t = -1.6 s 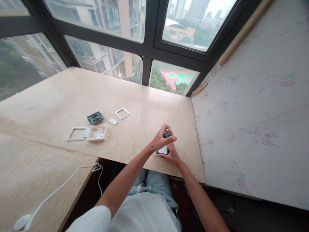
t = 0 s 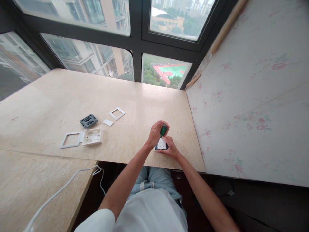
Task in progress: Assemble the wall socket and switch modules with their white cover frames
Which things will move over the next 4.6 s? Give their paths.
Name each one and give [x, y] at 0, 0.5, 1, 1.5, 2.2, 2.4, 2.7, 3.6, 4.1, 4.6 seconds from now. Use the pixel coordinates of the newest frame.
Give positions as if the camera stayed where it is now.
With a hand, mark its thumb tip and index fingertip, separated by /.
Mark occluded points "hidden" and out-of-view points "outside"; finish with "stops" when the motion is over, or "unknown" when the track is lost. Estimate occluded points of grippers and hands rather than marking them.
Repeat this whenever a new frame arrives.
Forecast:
green-handled screwdriver: [163, 132] [164, 133] [161, 129] [162, 132] [160, 131] [157, 128] [157, 128] [157, 129] [161, 129] [159, 131]
left hand: [161, 120]/[167, 127] [167, 124]/[167, 127] [168, 127]/[162, 125] [160, 122]/[167, 127] [157, 120]/[163, 127] [150, 118]/[161, 126] [164, 126]/[160, 125] [156, 122]/[158, 121] [164, 129]/[165, 124] [158, 125]/[161, 122]

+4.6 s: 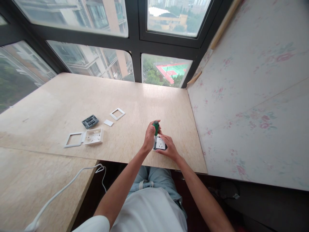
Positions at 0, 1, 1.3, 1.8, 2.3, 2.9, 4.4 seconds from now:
green-handled screwdriver: [156, 131] [159, 132] [160, 132] [153, 131] [153, 129] [150, 134] [146, 139]
left hand: [154, 125]/[159, 122] [155, 126]/[163, 130] [164, 134]/[161, 131] [150, 119]/[158, 134] [159, 125]/[158, 130] [154, 124]/[158, 131] [154, 139]/[152, 139]

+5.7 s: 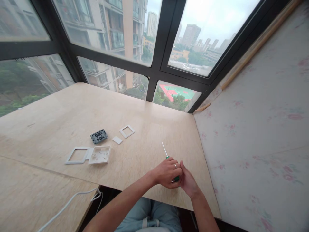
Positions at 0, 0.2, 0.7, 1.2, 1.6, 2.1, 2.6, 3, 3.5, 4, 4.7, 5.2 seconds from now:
green-handled screwdriver: [168, 158] [170, 156] [180, 149] [195, 157] [195, 159] stops
white square cover frame: [127, 131] [127, 131] [127, 131] [127, 131] [127, 131] [127, 131] [127, 131] [127, 131] [127, 131] [128, 134] [148, 137] [155, 158]
left hand: [179, 183]/[177, 177] [181, 181]/[181, 174] [166, 159]/[170, 156] [156, 157]/[158, 157] [156, 157]/[158, 157] [164, 167]/[163, 159] [172, 189]/[172, 166] [174, 190]/[173, 168] [174, 186]/[171, 173] [173, 186]/[171, 172] [174, 191]/[170, 163] [153, 164]/[153, 158]
right hand: [179, 161]/[172, 164] [179, 157]/[172, 160] [183, 152]/[179, 150] [199, 161]/[194, 157] [201, 164]/[194, 157] [196, 164]/[192, 158] [183, 165]/[180, 160] [167, 157]/[164, 153] [137, 139]/[132, 133] [133, 137]/[130, 137] [149, 145]/[148, 144] [162, 166]/[159, 165]

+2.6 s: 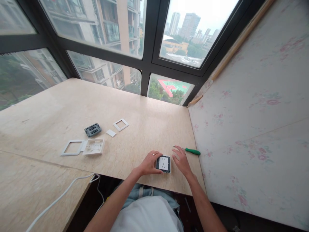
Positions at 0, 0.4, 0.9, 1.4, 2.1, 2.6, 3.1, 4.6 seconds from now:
white square cover frame: [121, 124] [121, 124] [121, 124] [121, 127] [140, 130] [146, 147] [155, 151] [164, 163]
left hand: [162, 175]/[163, 155] [164, 175]/[164, 157] [164, 172]/[161, 162] [163, 173]/[162, 160] [163, 176]/[161, 153] [142, 153]/[144, 148] [150, 154]/[151, 153] [160, 172]/[158, 155]
right hand: [174, 154]/[171, 150] [157, 147]/[155, 143] [130, 132]/[125, 126] [126, 130]/[124, 131] [141, 137]/[140, 136] [152, 154]/[150, 154] [162, 163]/[161, 146] [168, 173]/[169, 155]

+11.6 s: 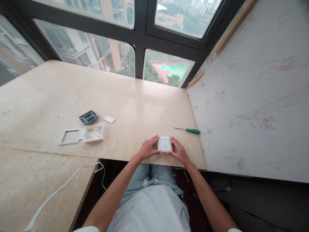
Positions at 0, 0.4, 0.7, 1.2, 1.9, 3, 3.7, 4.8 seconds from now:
wall socket module in white box: [165, 144] [165, 145] [165, 144] [165, 144] [180, 147] [200, 143] [197, 143] [200, 144]
white square cover frame: [165, 144] [165, 145] [165, 144] [165, 144] [180, 147] [200, 143] [197, 143] [200, 144]
left hand: [162, 153]/[160, 136] [161, 152]/[161, 136] [162, 151]/[161, 137] [162, 152]/[161, 137] [177, 154]/[175, 139] [197, 150]/[195, 137] [197, 149]/[194, 137] [192, 150]/[191, 133]
right hand: [167, 151]/[169, 138] [167, 151]/[168, 138] [167, 151]/[167, 138] [167, 151]/[168, 138] [181, 153]/[184, 141] [196, 153]/[201, 143] [197, 150]/[199, 141] [188, 156]/[190, 148]

